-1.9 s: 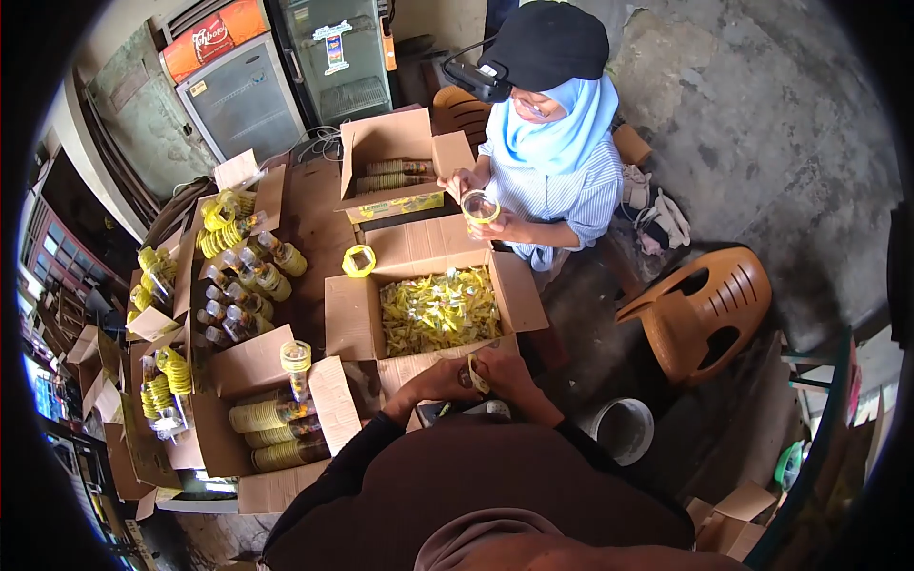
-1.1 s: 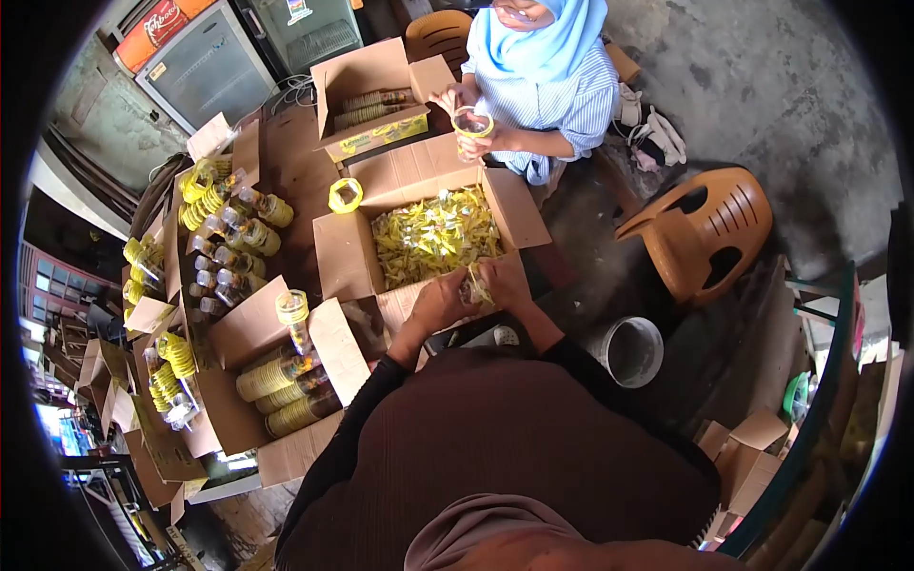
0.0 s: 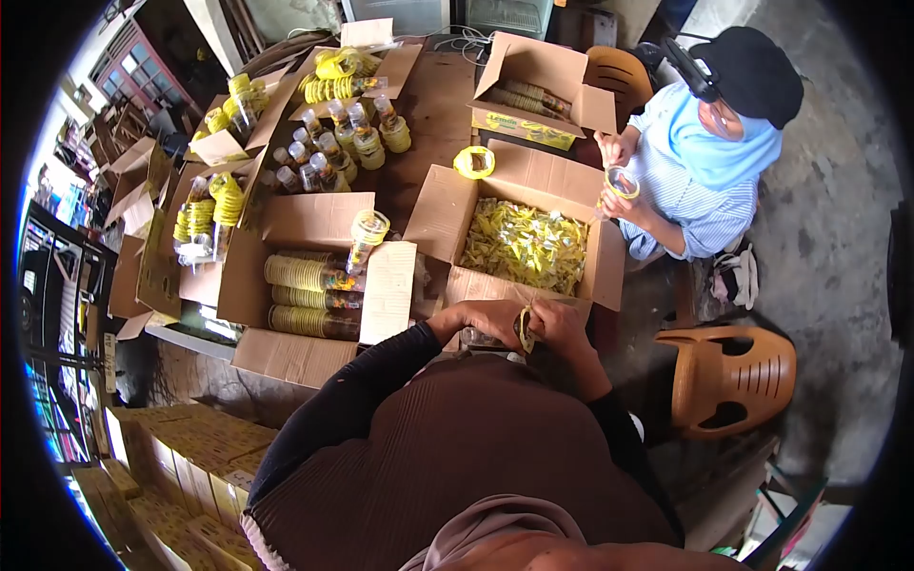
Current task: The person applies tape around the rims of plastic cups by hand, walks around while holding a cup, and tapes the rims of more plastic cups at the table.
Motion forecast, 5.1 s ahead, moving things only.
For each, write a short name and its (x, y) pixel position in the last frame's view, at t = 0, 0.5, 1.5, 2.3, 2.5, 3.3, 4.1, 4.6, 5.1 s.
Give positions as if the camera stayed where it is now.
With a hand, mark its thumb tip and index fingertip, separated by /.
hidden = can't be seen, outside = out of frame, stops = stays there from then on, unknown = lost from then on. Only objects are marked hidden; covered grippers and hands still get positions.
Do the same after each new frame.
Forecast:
clear plastic cup with yellow rim: (523, 328) (503, 311) (413, 281) (452, 321) (463, 341) (504, 359) (541, 334) (568, 295) (548, 294)
left hand: (520, 351)/(531, 335) (497, 325)/(503, 304) (424, 301)/(395, 241) (450, 340)/(456, 294) (462, 363)/(475, 330) (496, 370)/(497, 343) (538, 346)/(540, 324) (573, 317)/(569, 272) (556, 310)/(541, 270)
right hand: (530, 312)/(537, 311) (505, 291)/(512, 290) (559, 248)/(560, 253) (454, 308)/(464, 297) (470, 329)/(478, 322) (518, 335)/(518, 339) (556, 320)/(557, 318) (617, 288)/(621, 290) (563, 271)/(571, 264)

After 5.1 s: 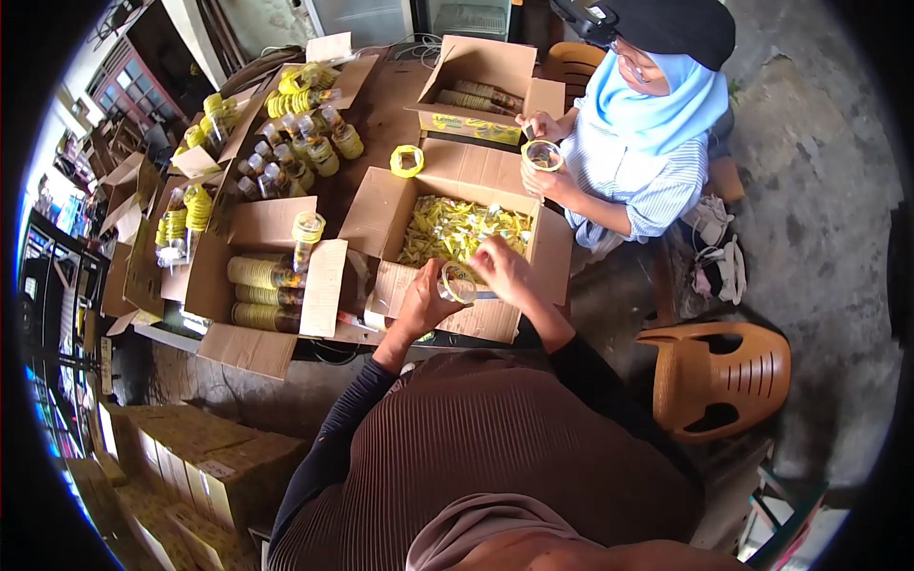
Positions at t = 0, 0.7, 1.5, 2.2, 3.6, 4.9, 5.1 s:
clear plastic cup with yellow rim: (457, 283) (493, 316) (435, 310) (400, 293) (432, 296) (444, 287) (448, 290)
small metal cutter blade: (484, 295) (484, 295) (484, 295) hidden (485, 277) stops
left hand: (467, 299)/(447, 258) (492, 332)/(484, 307) (453, 316)/(429, 291) (408, 307)/(394, 272) (449, 307)/(427, 277) (462, 296)/(445, 270) (466, 297)/(450, 275)
right hand: (473, 258)/(483, 252) (493, 306)/(500, 298) (532, 267)/(535, 268) (433, 282)/(432, 277) (492, 283)/(493, 276) (499, 287)/(500, 280) (495, 294)/(494, 286)

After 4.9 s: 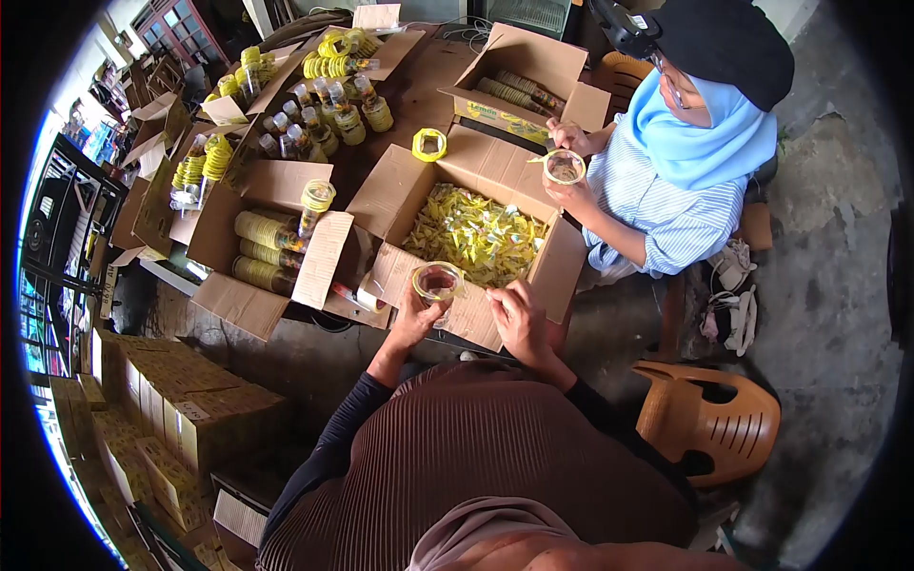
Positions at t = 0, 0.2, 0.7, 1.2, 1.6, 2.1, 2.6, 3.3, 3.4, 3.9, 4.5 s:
clear plastic cup with yellow rim: (436, 284) (439, 288) (456, 297) (437, 281) (426, 278) (439, 282) (448, 315) (410, 272) (406, 272) (399, 269) (420, 255)
small metal cutter blade: (477, 287) (474, 287) (488, 288) (472, 300) (466, 300) (463, 303) (487, 314) hidden hidden hidden (434, 289)
left hand: (452, 297)/(441, 266) (455, 299)/(445, 273) (473, 312)/(462, 280) (453, 297)/(444, 262) (429, 300)/(421, 253) (433, 304)/(442, 260) (438, 332)/(468, 309) (404, 294)/(415, 252) (400, 293)/(408, 252) (400, 287)/(401, 246) (421, 273)/(418, 249)
right hand: (492, 295)/(493, 289) (486, 302)/(486, 294) (495, 289)/(499, 285) (483, 302)/(486, 293) (479, 297)/(488, 289) (467, 294)/(468, 291) (499, 314)/(504, 313) (442, 253)/(446, 246) (427, 254)/(432, 249) (402, 269)/(408, 263) (416, 278)/(422, 277)

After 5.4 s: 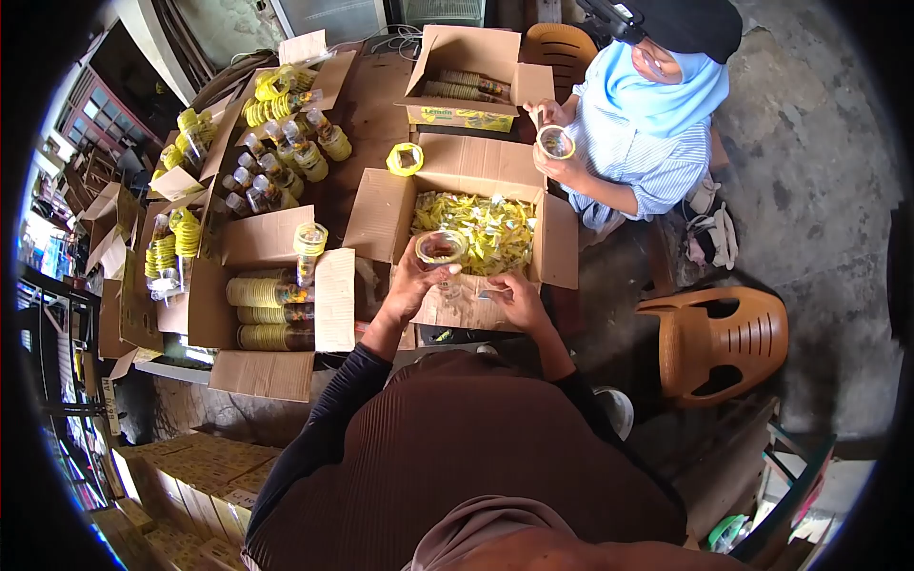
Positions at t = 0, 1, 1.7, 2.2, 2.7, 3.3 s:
clear plastic cup with yellow rim: (440, 250) (626, 422) (643, 487) (638, 485) (629, 486) (617, 487)
small metal cutter blade: (488, 294) hidden hidden hidden (520, 292) (520, 292)
left hand: (455, 264)/(440, 234) (570, 322)/(576, 304) (555, 303)/(558, 287) (553, 298)/(552, 282) (529, 282)/(527, 259) outside
right hand: (485, 293)/(491, 275) (620, 429)/(637, 431) (654, 473)/(661, 482) (652, 469)/(652, 477) (652, 475)/(658, 475) (630, 477)/(633, 486)

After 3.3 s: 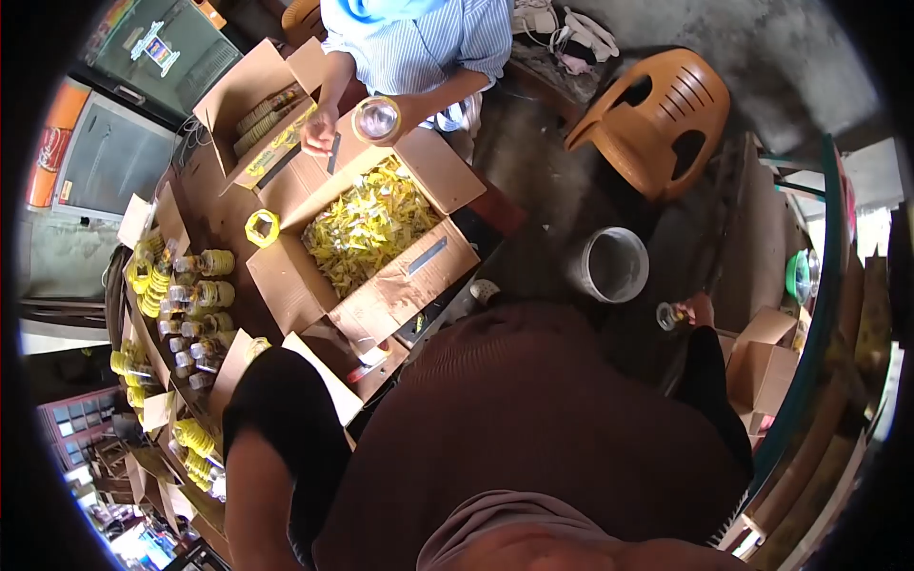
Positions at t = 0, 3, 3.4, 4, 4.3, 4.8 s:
clear plastic cup with yellow rim: (673, 314) hidden (675, 275) (676, 286) (694, 294) (693, 305)

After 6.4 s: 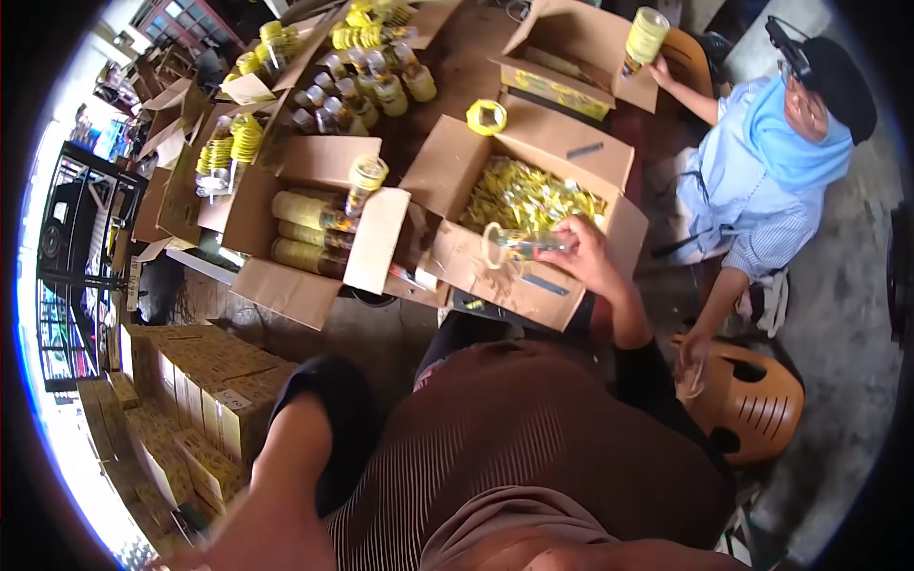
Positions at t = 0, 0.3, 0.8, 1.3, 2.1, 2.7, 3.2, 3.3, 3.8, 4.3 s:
clear plastic cup with yellow rim: (514, 246) (419, 200) (400, 191) (373, 140) (361, 164) (389, 177) (386, 176) (347, 160) (359, 169) (357, 167)
stack of yellow-rimmed plastic cups: (364, 183) (364, 183) (364, 183) (367, 176) (361, 169) (389, 182) (387, 181) (349, 165) (360, 176) (356, 176)
left hand: outside (378, 205)/(344, 172) (412, 220)/(405, 189) (372, 201)/(342, 163) (373, 183)/(362, 156) (384, 203)/(378, 169) (387, 199)/(376, 173) (361, 179)/(349, 158) (371, 187)/(352, 165) (355, 203)/(328, 176)
right hand: (541, 253)/(557, 229) (457, 219)/(460, 211) (410, 194)/(414, 162) (388, 142)/(386, 134) (350, 166)/(364, 123) (377, 134)/(390, 110) (403, 155)/(416, 129) (421, 164)/(433, 142) (481, 237)/(485, 224) (511, 254)/(515, 242)

